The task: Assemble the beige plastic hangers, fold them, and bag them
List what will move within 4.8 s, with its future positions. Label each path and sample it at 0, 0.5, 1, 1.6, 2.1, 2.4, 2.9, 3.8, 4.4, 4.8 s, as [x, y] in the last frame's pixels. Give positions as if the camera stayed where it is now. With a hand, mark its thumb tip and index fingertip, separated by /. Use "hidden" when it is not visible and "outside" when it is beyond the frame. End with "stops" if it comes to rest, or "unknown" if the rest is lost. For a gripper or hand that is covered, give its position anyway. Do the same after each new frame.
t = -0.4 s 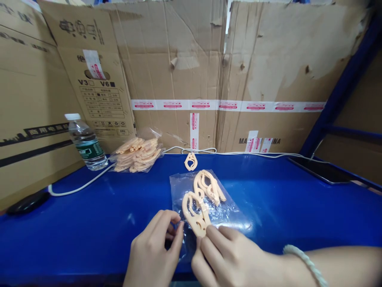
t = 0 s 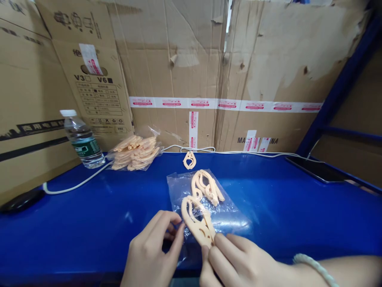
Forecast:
beige folded plastic hanger: [199, 222] [188, 213] [187, 213] [179, 200] [178, 197] [178, 198] [179, 199] [180, 192] stops
left hand: [180, 223]/[182, 226] [176, 225]/[181, 225] [179, 226]/[184, 229] [175, 226]/[179, 229] [174, 222]/[177, 226] [173, 223]/[177, 228] [177, 227]/[182, 232] [180, 207]/[187, 198] [175, 220]/[181, 219] [171, 231]/[193, 221]
right hand: [211, 257]/[209, 264] [192, 252]/[192, 252] [187, 257]/[190, 255] [185, 239]/[181, 229] [190, 220]/[178, 212] [192, 215]/[182, 208] [210, 219]/[204, 213] [225, 219]/[207, 186] [199, 161]/[184, 157] [204, 159]/[197, 160]

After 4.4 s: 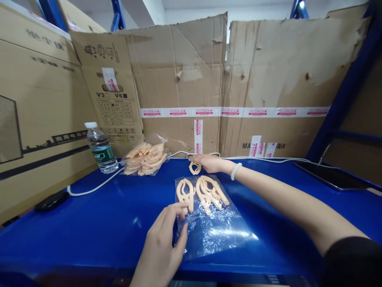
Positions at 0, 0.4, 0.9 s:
beige folded plastic hanger: [195, 167] [201, 166] [213, 227]
left hand: [181, 221]/[187, 221] [178, 232]/[198, 224] [178, 226]/[194, 210]
right hand: [204, 167]/[190, 163] [209, 165]/[203, 166] [242, 235]/[229, 227]

